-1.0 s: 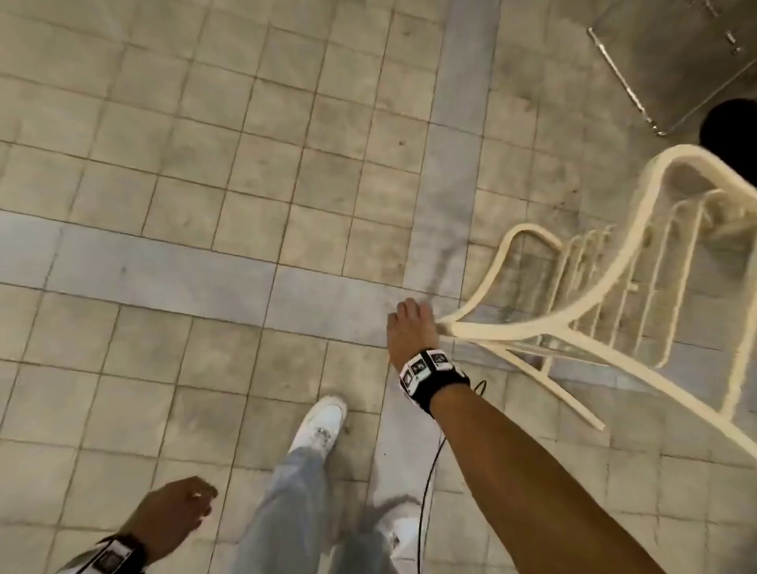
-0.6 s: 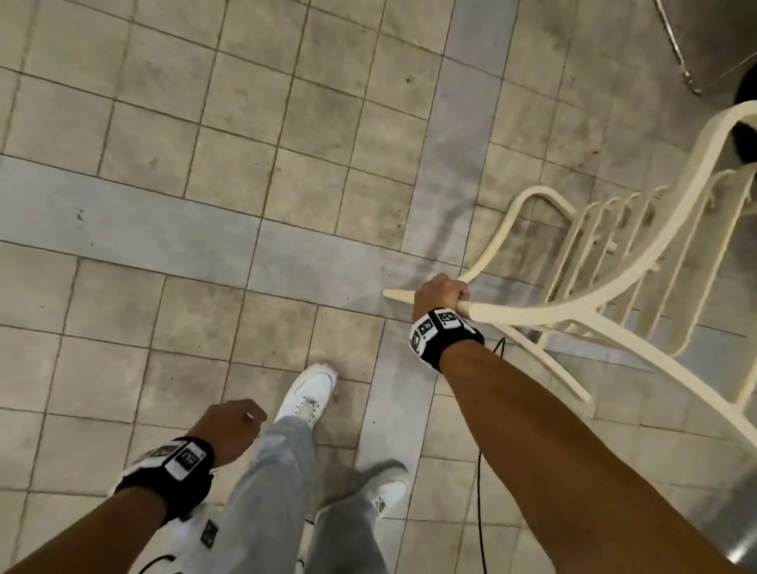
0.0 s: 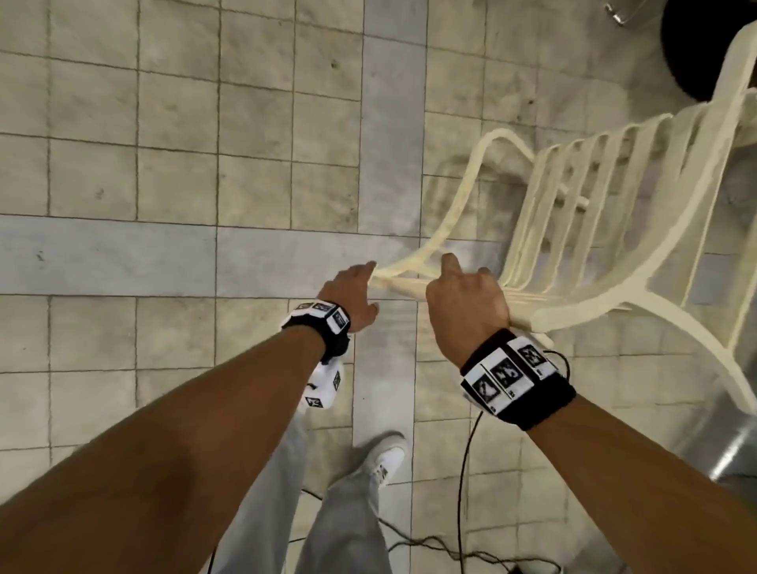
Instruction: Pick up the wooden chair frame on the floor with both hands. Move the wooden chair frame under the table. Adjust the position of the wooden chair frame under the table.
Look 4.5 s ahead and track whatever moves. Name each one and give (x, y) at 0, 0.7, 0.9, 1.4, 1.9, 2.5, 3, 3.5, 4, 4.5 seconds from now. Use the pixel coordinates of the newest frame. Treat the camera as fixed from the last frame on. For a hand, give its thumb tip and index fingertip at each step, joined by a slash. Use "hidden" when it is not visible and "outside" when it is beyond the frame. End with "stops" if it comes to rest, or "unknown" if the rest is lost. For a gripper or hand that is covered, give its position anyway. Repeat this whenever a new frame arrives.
cream slatted wooden chair frame: (585, 237) outside outside outside outside outside outside hidden hidden hidden
left hand: (377, 307)/(370, 269) (535, 329)/(511, 304) (677, 398)/(641, 355) outside outside outside/(754, 482) (629, 543)/(690, 471) unknown
right hand: (448, 307)/(445, 298) outside outside outside outside outside outside unknown

